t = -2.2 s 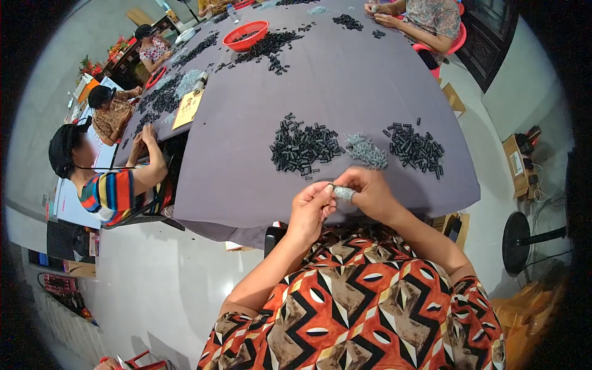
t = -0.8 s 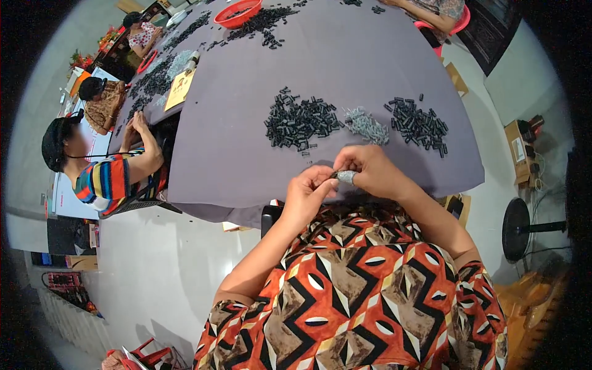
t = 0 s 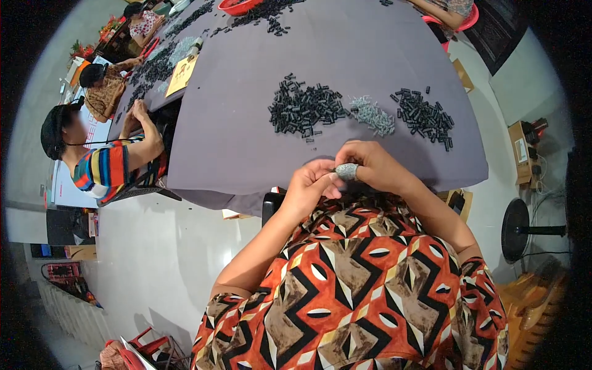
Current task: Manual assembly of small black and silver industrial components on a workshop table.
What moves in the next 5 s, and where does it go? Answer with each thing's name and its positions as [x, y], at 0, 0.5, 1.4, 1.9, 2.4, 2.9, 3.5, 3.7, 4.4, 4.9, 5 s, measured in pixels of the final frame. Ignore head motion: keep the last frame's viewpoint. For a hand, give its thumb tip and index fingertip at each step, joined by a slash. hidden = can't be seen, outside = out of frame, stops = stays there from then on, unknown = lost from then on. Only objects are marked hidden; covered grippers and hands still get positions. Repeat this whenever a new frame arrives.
small black plastic tube: [334, 170] [331, 165] [311, 155] [319, 157] [326, 159] [330, 164] [332, 150] [336, 155] [344, 160] hidden hidden
left hand: [333, 174]/[340, 170] [326, 168]/[332, 164] [307, 158]/[312, 154] [315, 160]/[320, 157] [323, 163]/[328, 162] [326, 166]/[332, 164] [326, 155]/[332, 153] [331, 159]/[336, 158] [330, 159]/[336, 161] [305, 130]/[305, 125] [307, 129]/[306, 126]
right hand: [344, 169]/[342, 166] [338, 157]/[338, 156] [335, 144]/[323, 136] [333, 154]/[331, 147] [337, 155]/[334, 150] [336, 164]/[336, 161] [344, 172]/[333, 142] [340, 171]/[337, 148] [348, 167]/[352, 157] [396, 119]/[395, 107] [376, 121]/[373, 112]

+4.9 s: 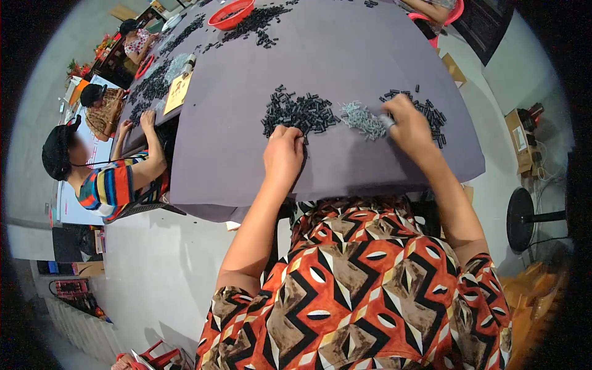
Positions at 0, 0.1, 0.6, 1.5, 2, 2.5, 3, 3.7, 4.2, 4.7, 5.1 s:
small silver pin: hidden hidden hidden hidden hidden [325, 140] [325, 140] [325, 140] [325, 140] [315, 148] [307, 153]
left hand: [299, 140]/[298, 136] [300, 140]/[300, 136] [301, 141]/[299, 139] [305, 156]/[309, 153] stops
right hand: [388, 121]/[386, 110] [368, 126]/[364, 117] [364, 129]/[355, 118] [361, 151]/[348, 139] [362, 156]/[347, 144] [371, 160]/[358, 147] [364, 155]/[344, 142] [357, 155]/[340, 144] [353, 152]/[338, 143] [332, 142]/[323, 137] [326, 149]/[323, 144]

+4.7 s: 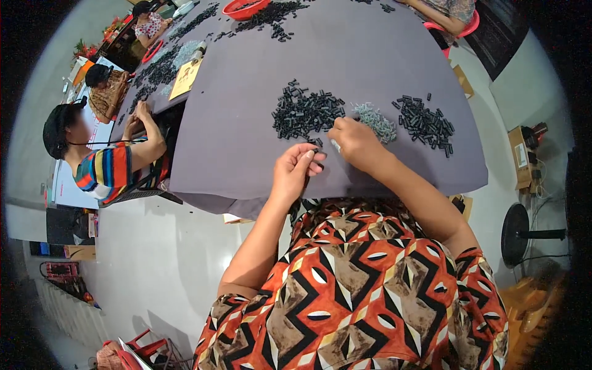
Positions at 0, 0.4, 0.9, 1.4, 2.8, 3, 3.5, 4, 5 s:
small black plastic tube: [314, 151] [317, 152] [331, 161] hidden [316, 153] [329, 154] [336, 165] [335, 163] [341, 160]
small silver pin: [331, 144] [323, 149] [337, 158] hidden hidden hidden hidden hidden hidden
left hand: [310, 152]/[316, 148] [312, 153]/[318, 150] [328, 165]/[333, 162] [325, 172]/[331, 168] [311, 155]/[315, 153] [326, 158]/[330, 156] [332, 169]/[340, 171] [332, 166]/[337, 166] [337, 164]/[341, 163]
right hand: [340, 141]/[332, 135] [335, 147]/[332, 141] [340, 162]/[337, 156] [333, 162]/[332, 157] [336, 145]/[328, 138] [343, 155]/[334, 152] [345, 165]/[338, 161] [343, 162]/[338, 159] [342, 176]/[344, 156]

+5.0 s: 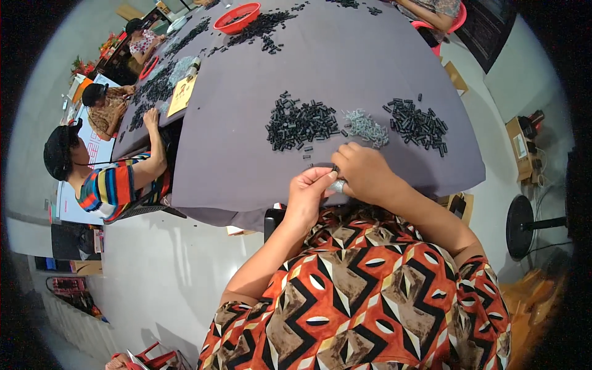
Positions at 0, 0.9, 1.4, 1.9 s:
right hand: [337, 184]/[337, 164] [384, 140]/[387, 130] [366, 122]/[354, 110] [345, 138]/[339, 135]

